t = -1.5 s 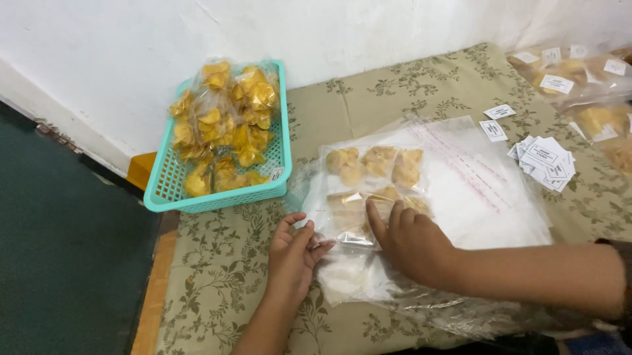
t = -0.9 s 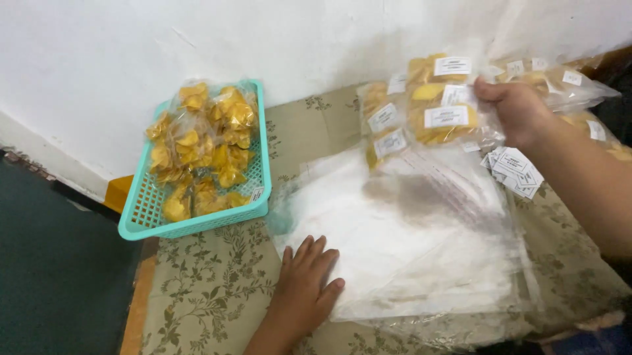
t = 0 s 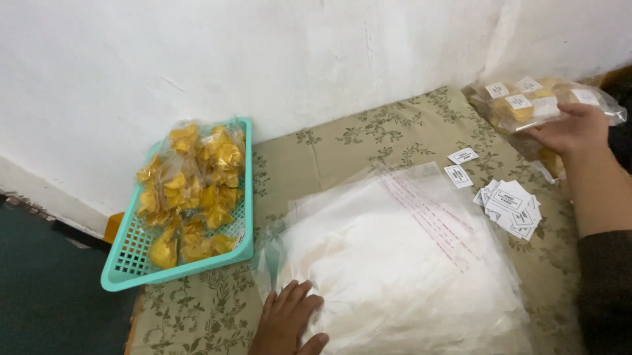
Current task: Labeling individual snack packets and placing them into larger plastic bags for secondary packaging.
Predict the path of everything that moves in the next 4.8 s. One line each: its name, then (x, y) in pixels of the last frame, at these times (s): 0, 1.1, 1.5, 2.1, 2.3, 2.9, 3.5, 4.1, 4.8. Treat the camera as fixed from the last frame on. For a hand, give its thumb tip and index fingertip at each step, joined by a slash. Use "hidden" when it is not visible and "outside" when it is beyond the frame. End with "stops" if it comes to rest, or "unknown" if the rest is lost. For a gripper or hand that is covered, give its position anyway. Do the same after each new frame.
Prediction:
large clear bag filled with labeled snack packets: (541, 105) (522, 108) stops
small clear packet of yellow chips: hidden hidden hidden hidden hidden (177, 191) (284, 222) (381, 305) (336, 276)
left hand: (326, 334)/(322, 302) (329, 352)/(332, 314) (336, 348)/(325, 290) (336, 352)/(332, 299) (315, 333)/(303, 284) (181, 194)/(179, 188) (258, 243)/(262, 227) (358, 297)/(366, 289) (318, 269)/(317, 262)
right hand: (558, 107)/(544, 99) (580, 56)/(578, 68) (370, 229)/(369, 199) (392, 232)/(389, 200) (392, 248)/(380, 206) (389, 254)/(382, 218) (402, 242)/(384, 204) (397, 286)/(378, 263) (448, 191)/(426, 235)

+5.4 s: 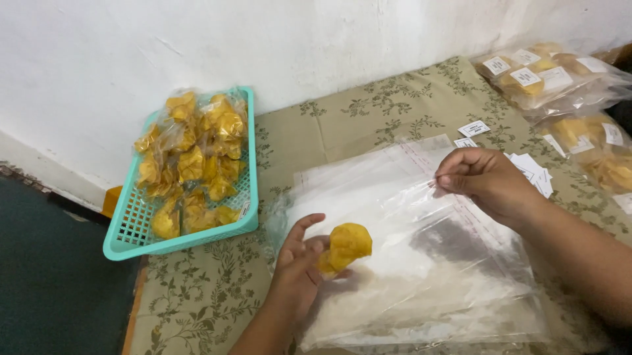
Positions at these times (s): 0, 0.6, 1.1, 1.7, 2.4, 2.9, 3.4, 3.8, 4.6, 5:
small clear packet of yellow chips: (349, 245) (326, 232) (323, 234) (329, 235) (334, 237) (337, 238) (338, 238) (340, 238) (343, 238) (337, 239)
small white printed label: (465, 144) (468, 148) (467, 157) (461, 161) (453, 152) (460, 159) (448, 157) (447, 160) (453, 151) (477, 145)
small white printed label: (474, 128) (474, 128) (474, 128) (474, 128) (474, 128) (474, 128) (474, 128) (474, 128) (474, 128) (485, 135)
left hand: (327, 246)/(323, 220) (310, 236)/(321, 213) (307, 242)/(318, 213) (319, 246)/(323, 218) (327, 248)/(329, 220) (330, 248)/(333, 221) (333, 249)/(334, 222) (335, 249)/(337, 223) (340, 250)/(344, 226) (345, 255)/(344, 223)
right hand: (441, 182)/(438, 178) (460, 152)/(460, 134) (469, 143)/(471, 140) (480, 161)/(456, 145) (458, 157)/(464, 148) (479, 159)/(465, 128) (469, 161)/(461, 128) (450, 176)/(442, 153) (469, 161)/(456, 149) (463, 155)/(490, 146)

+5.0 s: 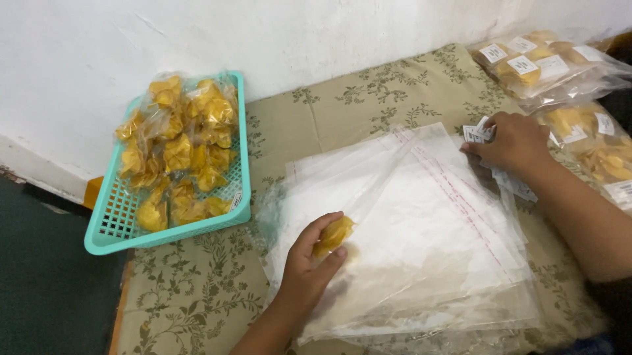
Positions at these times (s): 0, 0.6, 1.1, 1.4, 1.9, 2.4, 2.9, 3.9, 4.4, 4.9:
small clear packet of yellow chips: (336, 232) (342, 238) (344, 246) (344, 248) (326, 225) (317, 229) (330, 226) (333, 234) (330, 236) (328, 226)
small white printed label: (474, 135) (477, 133) (480, 129) (483, 130) (467, 121) (439, 127) (409, 134) (440, 173) (390, 196) (373, 206)
left hand: (344, 249)/(343, 215) (353, 258)/(349, 222) (352, 256)/(350, 228) (352, 258)/(348, 233) (337, 246)/(324, 209) (340, 262)/(300, 216) (346, 249)/(312, 213) (340, 251)/(328, 216) (337, 250)/(322, 210) (328, 238)/(325, 205)
right hand: (460, 145)/(487, 136) (470, 143)/(483, 134) (475, 133)/(490, 121) (482, 134)/(489, 128) (454, 132)/(459, 121) (362, 156)/(355, 164) (388, 149)/(402, 138) (452, 159)/(430, 156) (441, 190)/(399, 184) (407, 206)/(377, 196)

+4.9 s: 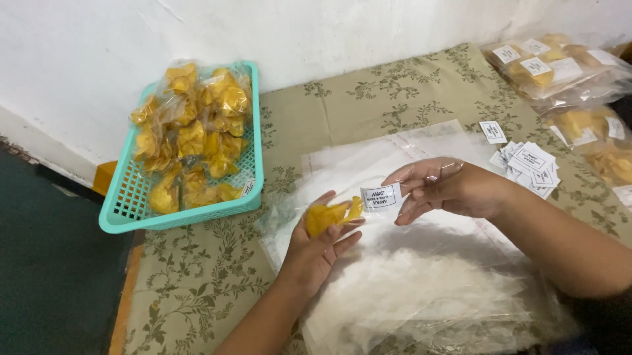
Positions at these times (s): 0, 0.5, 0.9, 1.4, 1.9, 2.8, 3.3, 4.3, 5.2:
small clear packet of yellow chips: (336, 215) (338, 221) (340, 224) (351, 229) (354, 238) (353, 238) (352, 237) (356, 243) (351, 235)
small white printed label: (381, 197) (389, 197) (380, 198) (383, 213) (378, 220) (371, 227) (363, 228) (371, 237) (358, 225)
left hand: (336, 225)/(333, 195) (359, 237)/(338, 203) (348, 228)/(341, 214) (348, 230)/(342, 217) (350, 230)/(349, 216) (340, 226)/(343, 218) (338, 228)/(340, 212) (363, 252)/(359, 220) (349, 232)/(342, 213)
right hand: (415, 198)/(386, 187) (400, 196)/(402, 191) (400, 207)/(386, 196) (396, 202)/(393, 204) (391, 204)/(392, 206) (393, 213)/(381, 208) (390, 223)/(376, 207) (384, 225)/(385, 216) (400, 195)/(404, 186)

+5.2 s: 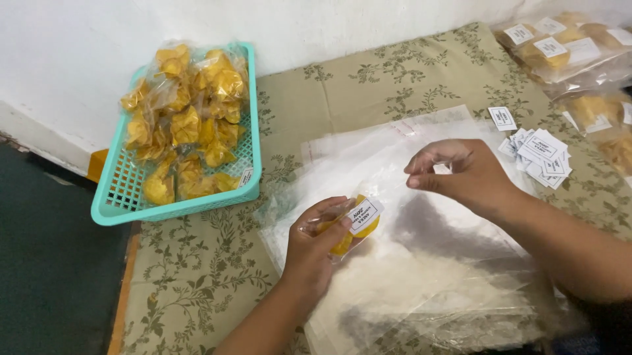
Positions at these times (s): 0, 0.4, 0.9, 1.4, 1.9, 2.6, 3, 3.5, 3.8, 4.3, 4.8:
small clear packet of yellow chips: (354, 225) (355, 224) (386, 252) (383, 246) (387, 239) (493, 101) (486, 117) (483, 116) (514, 104) (481, 179) (444, 202)
small white printed label: (361, 215) (369, 215) (396, 246) (389, 246) (395, 239) (506, 101) (496, 114) (496, 112) (535, 103) (497, 159) (485, 160)
left hand: (352, 222)/(345, 203) (328, 224)/(348, 200) (367, 236)/(368, 224) (358, 229)/(359, 219) (368, 247)/(369, 222) (354, 229)/(357, 229) (366, 229)/(355, 202) (353, 219)/(351, 219) (335, 209)/(333, 210) (322, 200)/(318, 201) (317, 197)/(312, 198)
right hand: (406, 183)/(410, 174) (399, 177)/(388, 176) (404, 186)/(419, 176) (400, 196)/(388, 169) (394, 227)/(389, 221) (531, 66)/(530, 73) (513, 84)/(526, 106) (512, 83)/(513, 92) (536, 71)/(531, 69) (488, 136)/(471, 147) (457, 174)/(459, 178)

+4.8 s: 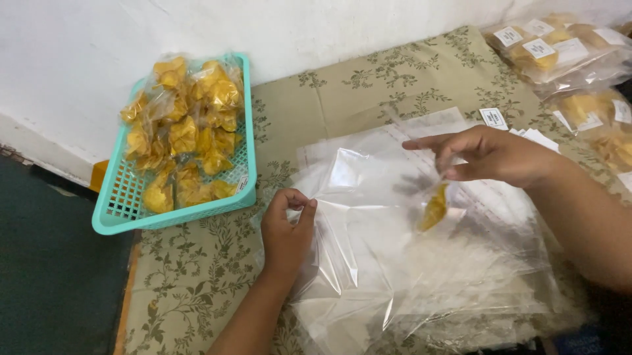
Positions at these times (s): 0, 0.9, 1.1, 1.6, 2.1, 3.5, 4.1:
small clear packet of yellow chips: (436, 205) (438, 173) (443, 161) (430, 232) (450, 125) (402, 220) (399, 217)
small white printed label: (473, 163) (453, 166) (464, 157) (446, 217) (470, 128) (416, 221) (414, 220)
large empty clear plastic bag: (405, 232) (394, 221) (395, 217) (379, 245) (381, 250) (376, 262) (385, 261)
left hand: (312, 203)/(306, 204) (324, 214)/(316, 218) (323, 212)/(309, 211) (332, 226)/(336, 216) (339, 222)/(324, 219) (340, 212)/(357, 207) (354, 178)/(368, 182)
right hand: (447, 177)/(449, 181) (451, 140)/(446, 137) (471, 126)/(468, 129) (436, 180)/(436, 185) (510, 101)/(507, 119) (424, 194)/(405, 193) (428, 211)/(407, 214)

